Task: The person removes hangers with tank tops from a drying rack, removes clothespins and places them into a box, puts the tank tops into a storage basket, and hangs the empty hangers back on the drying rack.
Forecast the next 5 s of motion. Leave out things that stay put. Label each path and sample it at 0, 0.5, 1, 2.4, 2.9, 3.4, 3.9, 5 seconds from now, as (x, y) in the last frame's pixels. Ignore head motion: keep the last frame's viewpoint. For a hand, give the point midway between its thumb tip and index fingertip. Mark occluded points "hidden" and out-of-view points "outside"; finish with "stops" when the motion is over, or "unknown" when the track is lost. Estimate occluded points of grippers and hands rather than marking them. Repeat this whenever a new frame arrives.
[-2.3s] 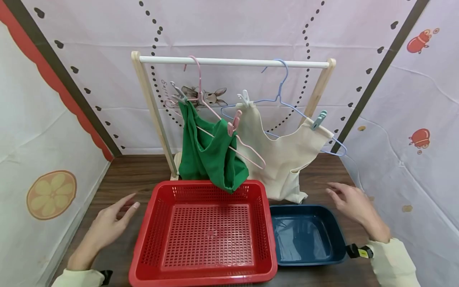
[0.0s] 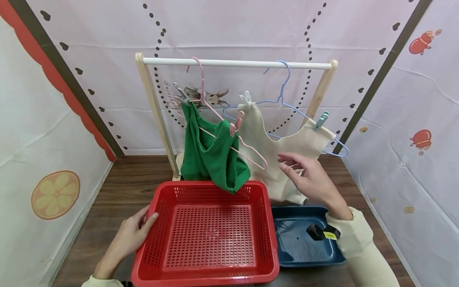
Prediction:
pink wire hanger: (209, 114) (209, 114) (209, 114) (208, 113) (208, 113) (208, 114) (207, 113) (210, 103)
gray clothespin: (182, 94) (182, 94) (182, 94) (181, 94) (181, 93) (179, 95) (179, 95) (181, 81)
pink clothespin: (237, 124) (237, 124) (237, 124) (237, 124) (237, 124) (239, 122) (239, 122) (246, 112)
right hand: (269, 162) (259, 156) (249, 151) (233, 149) (231, 150) (234, 148) (235, 147) (239, 138)

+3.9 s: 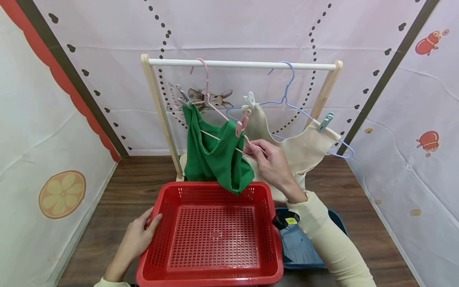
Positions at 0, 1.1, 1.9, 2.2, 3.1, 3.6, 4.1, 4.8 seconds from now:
pink wire hanger: (212, 114) (214, 104) (219, 95) (220, 95) (222, 97) (217, 106) (221, 106) (230, 106)
green tank top: (217, 156) (216, 148) (218, 144) (219, 144) (220, 145) (219, 149) (222, 150) (228, 151)
gray clothespin: (184, 96) (186, 83) (190, 75) (191, 75) (194, 77) (189, 87) (191, 86) (198, 86)
pink clothespin: (243, 123) (250, 113) (260, 107) (262, 108) (264, 109) (262, 116) (268, 117) (280, 118)
right hand: (239, 147) (243, 138) (253, 135) (255, 135) (258, 136) (258, 141) (263, 144) (275, 145)

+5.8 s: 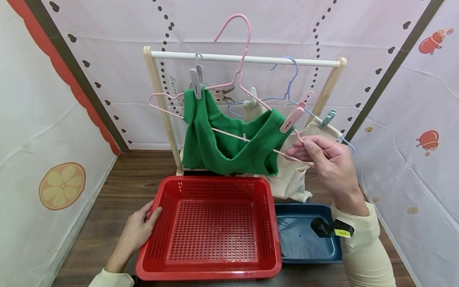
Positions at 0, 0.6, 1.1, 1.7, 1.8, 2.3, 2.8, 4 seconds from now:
pink wire hanger: (237, 104) (241, 96) (239, 104) (251, 110) (251, 112) (258, 115) (255, 122) (234, 165)
green tank top: (232, 143) (229, 145) (225, 150) (231, 155) (231, 156) (236, 163) (236, 169) (229, 196)
gray clothespin: (197, 80) (195, 73) (188, 77) (195, 78) (195, 80) (195, 80) (196, 89) (195, 148)
pink clothespin: (296, 114) (304, 111) (309, 116) (326, 120) (328, 122) (343, 127) (336, 130) (292, 163)
right hand: (289, 145) (296, 144) (304, 150) (324, 155) (326, 157) (339, 163) (334, 164) (295, 186)

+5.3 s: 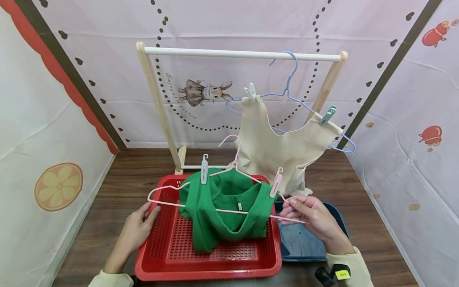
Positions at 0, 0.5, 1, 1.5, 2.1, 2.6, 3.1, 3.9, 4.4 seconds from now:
pink wire hanger: (234, 184) (233, 184) (229, 182) (225, 183) stops
gray clothespin: (204, 171) (205, 171) (202, 172) (199, 172) (198, 173) (198, 174) (198, 174) (196, 173) (194, 174)
pink clothespin: (276, 183) (273, 184) (268, 183) (262, 183) stops
left hand: (152, 202) (152, 201) (151, 201) (151, 201) (151, 202) (151, 202) (140, 198) (159, 185) (170, 176)
right hand: (277, 204) (272, 204) (265, 202) (259, 200) (259, 200) (259, 200) (259, 199) stops

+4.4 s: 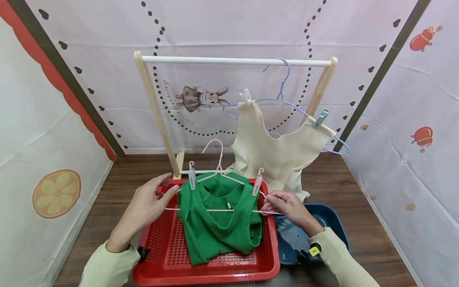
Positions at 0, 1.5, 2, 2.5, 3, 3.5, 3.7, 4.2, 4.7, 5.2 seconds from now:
left hand: (167, 180) (181, 169) (183, 172) (183, 175) (183, 177) (183, 183) stops

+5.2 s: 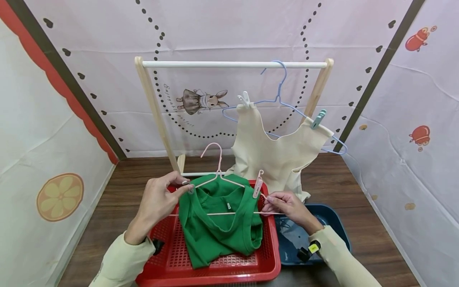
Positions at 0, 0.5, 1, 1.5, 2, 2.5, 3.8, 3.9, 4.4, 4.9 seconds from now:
gray clothespin: (188, 186) (197, 189) (205, 190) (216, 192) (227, 197) (246, 206) (273, 226) (274, 227) (277, 227) (281, 227)
left hand: (182, 186) (193, 191) (200, 192) (210, 193) (222, 198) (235, 205) (264, 227) (266, 227) (269, 227) (272, 225)

